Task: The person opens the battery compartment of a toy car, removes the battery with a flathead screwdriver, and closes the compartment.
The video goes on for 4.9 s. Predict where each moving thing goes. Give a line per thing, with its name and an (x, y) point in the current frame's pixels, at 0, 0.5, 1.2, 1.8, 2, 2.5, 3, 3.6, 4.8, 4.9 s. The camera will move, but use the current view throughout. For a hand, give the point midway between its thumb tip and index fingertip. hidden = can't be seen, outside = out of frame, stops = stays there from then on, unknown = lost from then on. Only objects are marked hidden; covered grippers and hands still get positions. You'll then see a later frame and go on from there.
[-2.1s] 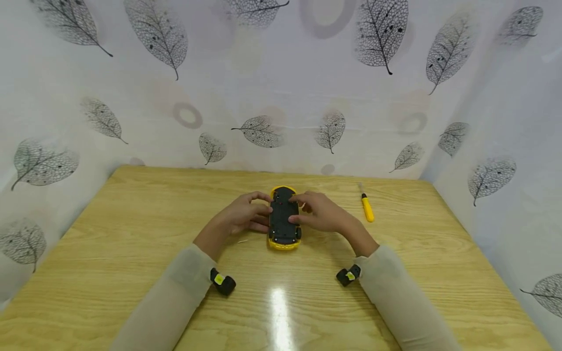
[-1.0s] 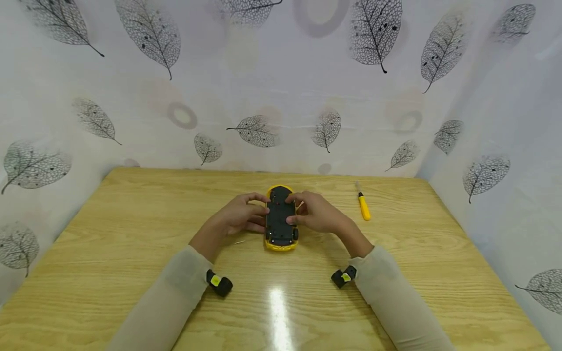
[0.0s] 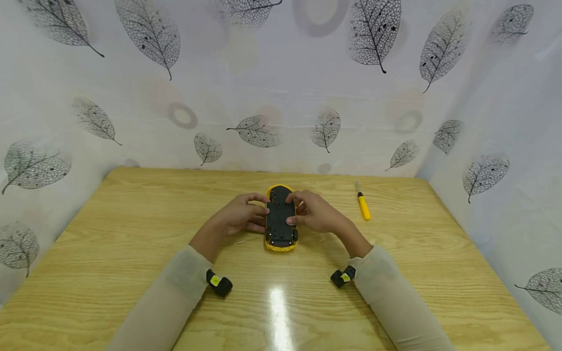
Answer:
black battery cover: (281, 214) (281, 213) (281, 213) (281, 213) (281, 213) (280, 211) (281, 211) (284, 206) (315, 191) (316, 193)
right hand: (285, 213) (286, 213) (286, 212) (286, 211) (286, 210) (289, 204) (291, 203) (296, 199) (324, 183) (325, 184)

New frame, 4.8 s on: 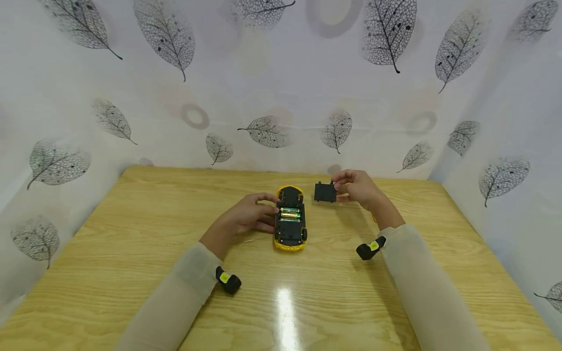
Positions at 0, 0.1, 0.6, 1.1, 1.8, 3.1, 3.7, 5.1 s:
yellow-handled screwdriver: (374, 207) (374, 207) (374, 207) (374, 207) (374, 207) (374, 206) (369, 197) (329, 197)
right hand: (335, 184) (335, 185) (336, 185) (338, 184) (350, 181) (369, 203) (362, 192) (322, 202)

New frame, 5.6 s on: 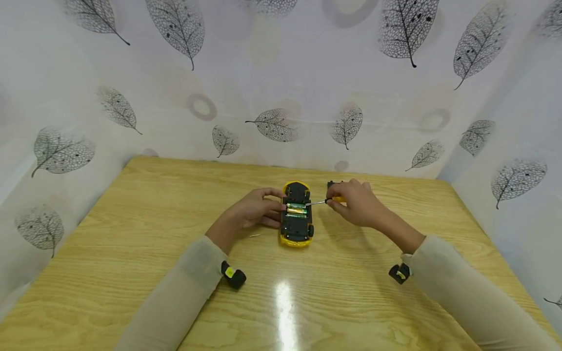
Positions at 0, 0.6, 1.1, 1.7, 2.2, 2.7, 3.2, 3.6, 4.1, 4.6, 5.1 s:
yellow-handled screwdriver: (335, 200) (333, 197) (327, 198) (321, 197) (330, 198) (335, 200) (335, 200) (334, 200) (333, 200) (324, 202) (324, 202)

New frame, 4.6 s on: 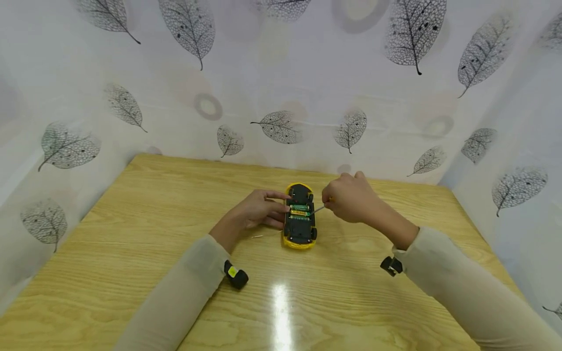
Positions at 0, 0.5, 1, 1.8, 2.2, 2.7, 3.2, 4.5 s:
yellow-handled screwdriver: (328, 205) (328, 204) (337, 204) (338, 210) (340, 209) (338, 207) (324, 210) (340, 215)
right hand: (324, 207) (323, 205) (328, 208) (331, 213) (331, 212) (328, 212) (322, 213) (331, 219)

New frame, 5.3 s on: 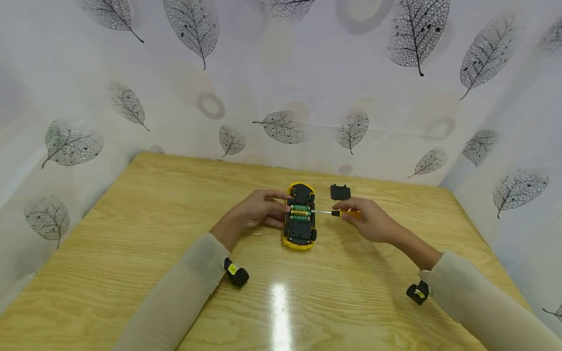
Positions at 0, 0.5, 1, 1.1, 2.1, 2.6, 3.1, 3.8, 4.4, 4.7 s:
yellow-handled screwdriver: (343, 213) (358, 208) (386, 210) (389, 207) (394, 208) (396, 207) (402, 209) stops
right hand: (337, 212) (350, 210) (370, 204) (375, 202) (387, 201) (390, 201) (393, 199) (374, 193) (347, 195) (336, 199)

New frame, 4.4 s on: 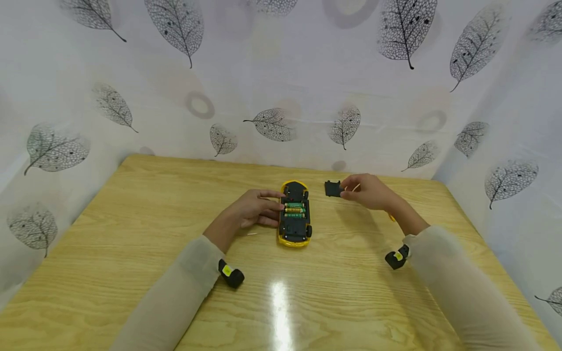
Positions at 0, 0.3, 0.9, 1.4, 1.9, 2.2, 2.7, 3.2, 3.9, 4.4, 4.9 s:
green AA battery: (294, 205) (294, 205) (294, 205) (294, 205) (294, 205) (294, 205) (294, 205) (295, 205) (306, 196) (332, 195) (337, 200)
right hand: (340, 192) (329, 196) (309, 202) (300, 207) (299, 209) (299, 209) (297, 206) (297, 206) (311, 198) (336, 195) (342, 199)

